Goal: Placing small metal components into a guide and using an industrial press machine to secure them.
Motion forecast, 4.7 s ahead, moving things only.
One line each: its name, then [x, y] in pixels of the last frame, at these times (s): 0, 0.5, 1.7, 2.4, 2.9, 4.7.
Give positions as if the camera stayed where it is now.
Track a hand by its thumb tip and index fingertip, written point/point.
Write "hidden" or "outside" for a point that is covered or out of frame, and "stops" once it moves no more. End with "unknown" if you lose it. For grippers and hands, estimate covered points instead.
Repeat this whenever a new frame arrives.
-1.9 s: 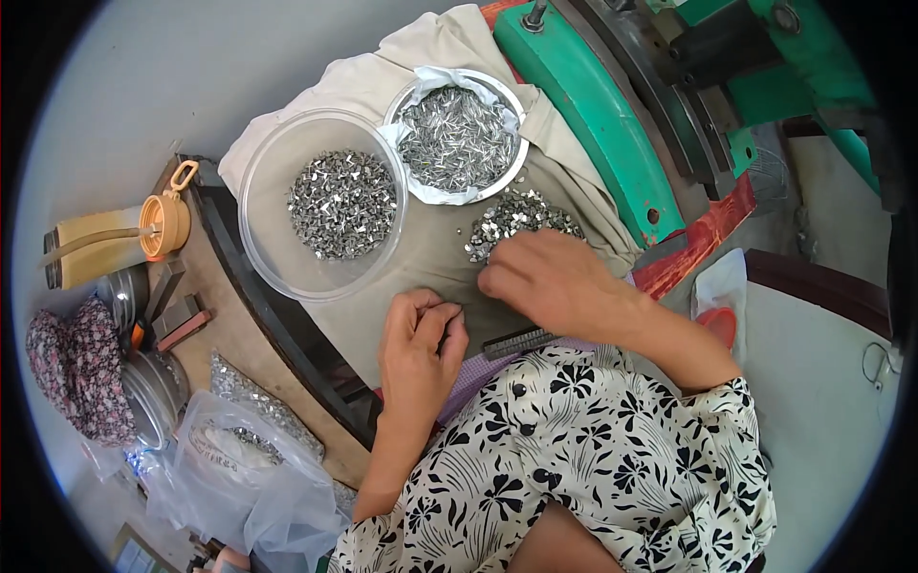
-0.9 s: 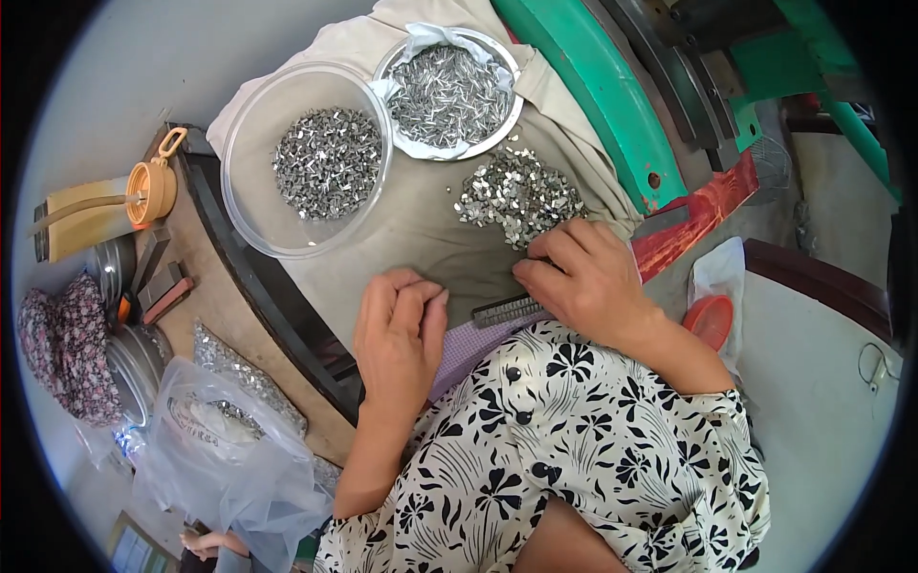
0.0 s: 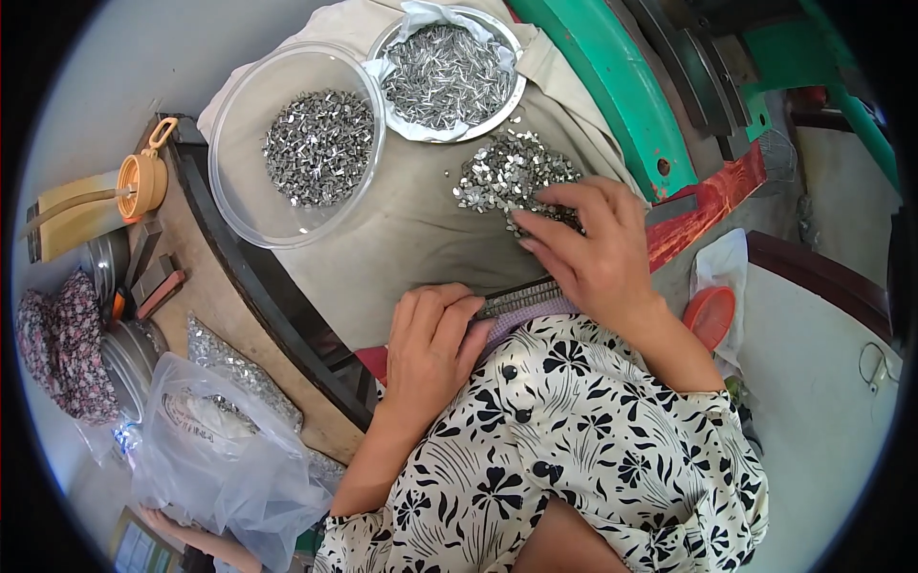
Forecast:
left hand: [484, 326]/[476, 302] [479, 321]/[477, 312] [493, 319]/[491, 307] [452, 235]/[451, 221] [447, 223]/[446, 215] [444, 272]/[437, 262]
right hand: [534, 244]/[524, 219] [553, 257]/[551, 242] [518, 260]/[524, 250] [496, 235]/[500, 224] [539, 309]/[535, 300] [535, 260]/[536, 246]

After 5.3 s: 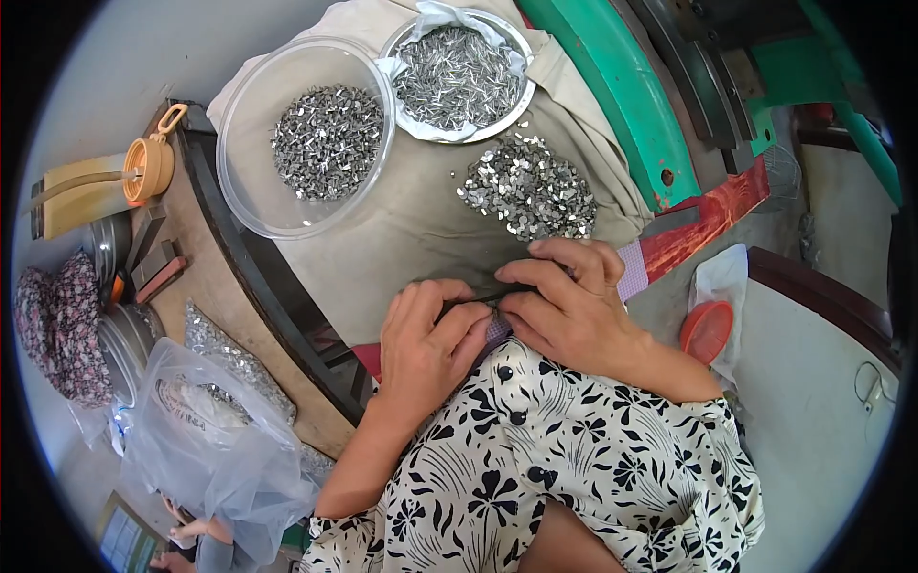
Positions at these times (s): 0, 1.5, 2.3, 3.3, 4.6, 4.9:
dark slotted metal guide bar: [496, 302] [519, 302] stops
left hand: [477, 323]/[478, 309] [507, 322]/[499, 299] [500, 317]/[498, 302] [492, 305]/[492, 289] [470, 288]/[464, 280] [502, 320]/[502, 309]
right hand: [515, 318]/[517, 310] [528, 253]/[527, 245] [556, 313]/[555, 301] [513, 256]/[518, 247] [527, 248]/[526, 237] [519, 251]/[522, 244]

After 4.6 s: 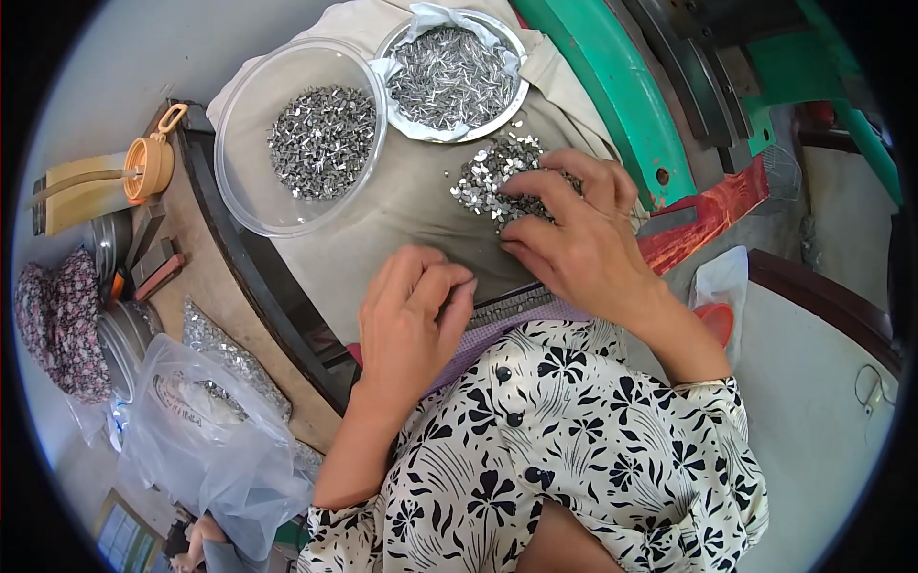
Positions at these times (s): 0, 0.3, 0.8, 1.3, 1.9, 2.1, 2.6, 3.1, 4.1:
left hand: [465, 288]/[458, 279] [497, 320]/[497, 309] [506, 324]/[499, 308] [504, 316]/[500, 301] [509, 312]/[510, 297] [510, 313]/[510, 298] [513, 312]/[508, 301] [513, 312]/[510, 300] [510, 322]/[505, 303]
right hand: [521, 248]/[521, 237] [514, 251]/[517, 244] [531, 256]/[524, 249] [527, 252]/[525, 243] [555, 299]/[557, 294] [550, 286]/[546, 278] [519, 236]/[520, 233] [526, 243]/[526, 234] [538, 265]/[533, 254]

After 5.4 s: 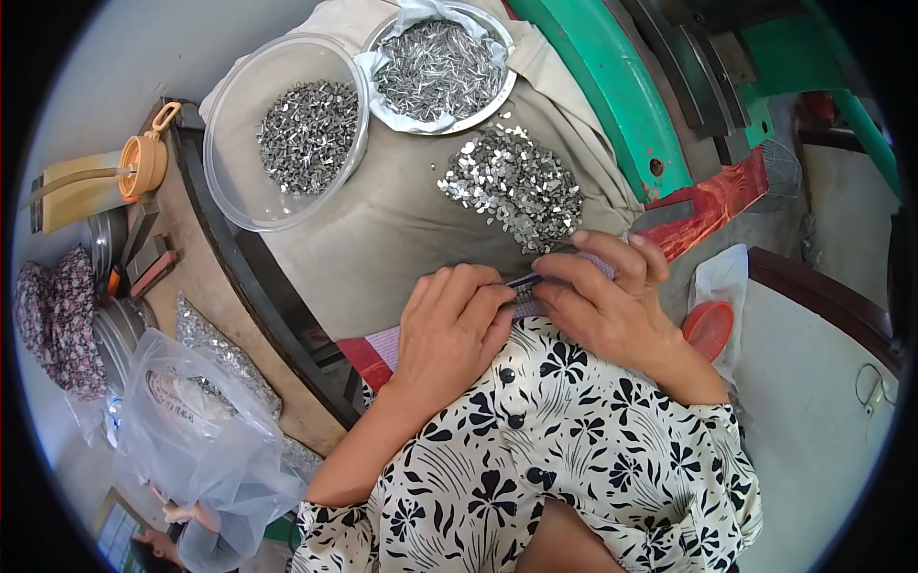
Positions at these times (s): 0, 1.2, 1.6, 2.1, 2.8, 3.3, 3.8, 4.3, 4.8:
dark slotted metal guide bar: [518, 291] [489, 302] [483, 302] [490, 300] [488, 304] [493, 304] [485, 305] [477, 289] [475, 292]
left hand: [504, 313]/[506, 298] [472, 329]/[456, 302] [463, 330]/[456, 311] [465, 330]/[464, 313] [447, 338]/[434, 313] [476, 327]/[467, 306] [445, 338]/[433, 311] [452, 322]/[435, 293] [436, 327]/[425, 302]
right hand: [554, 302]/[549, 293] [537, 310]/[530, 300] [532, 304]/[526, 301] [559, 297]/[553, 286] [547, 314]/[542, 288] [545, 320]/[540, 288] [547, 304]/[542, 277] [540, 289]/[532, 262] [541, 293]/[537, 266]

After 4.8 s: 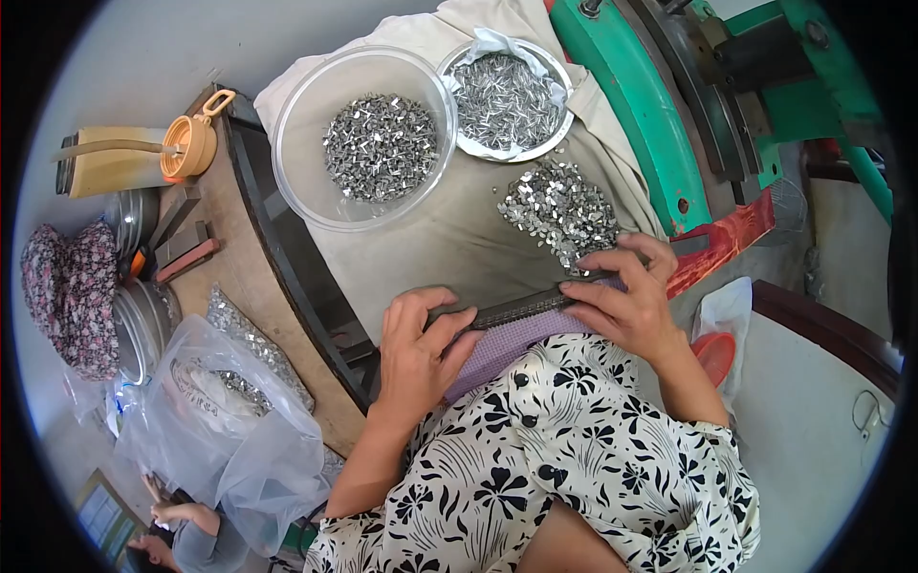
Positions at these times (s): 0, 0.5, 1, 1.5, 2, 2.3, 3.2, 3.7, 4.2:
dark slotted metal guide bar: [514, 308] [512, 307] [511, 306] [515, 305] [517, 306] [515, 306] [533, 299] stops
left hand: [473, 339]/[467, 314] [471, 336]/[465, 311] [471, 333]/[466, 309] [476, 333]/[470, 311] [474, 333]/[469, 309] [474, 335]/[467, 309] [512, 314]/[514, 303] [507, 307]/[506, 293] [506, 301]/[503, 292]
right hand: [572, 312]/[573, 287] [527, 128]/[529, 109] [506, 109]/[507, 100] [597, 284]/[595, 269] [597, 305]/[593, 290] [575, 315]/[567, 300] [554, 266]/[552, 254] [563, 292]/[565, 283] [564, 303]/[563, 297]

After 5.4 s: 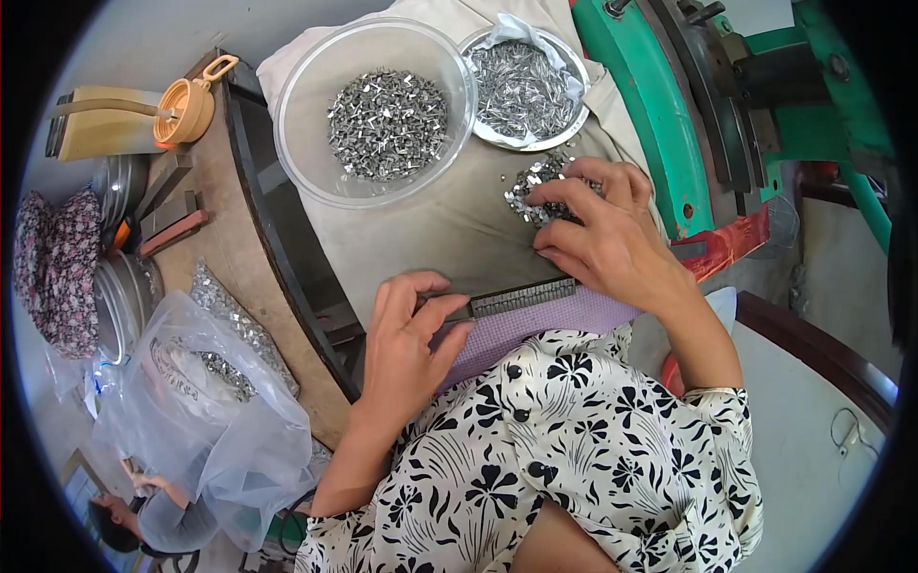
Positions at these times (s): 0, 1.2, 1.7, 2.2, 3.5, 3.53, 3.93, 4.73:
left hand: [462, 329]/[458, 301] [483, 327]/[485, 290] [471, 327]/[464, 299] stops
right hand: [559, 254]/[552, 246] [552, 302]/[554, 292] [546, 314]/[542, 303] [563, 311]/[559, 300] [558, 306]/[562, 300] [558, 307]/[561, 301] [550, 311]/[553, 303] [552, 306]/[549, 297]

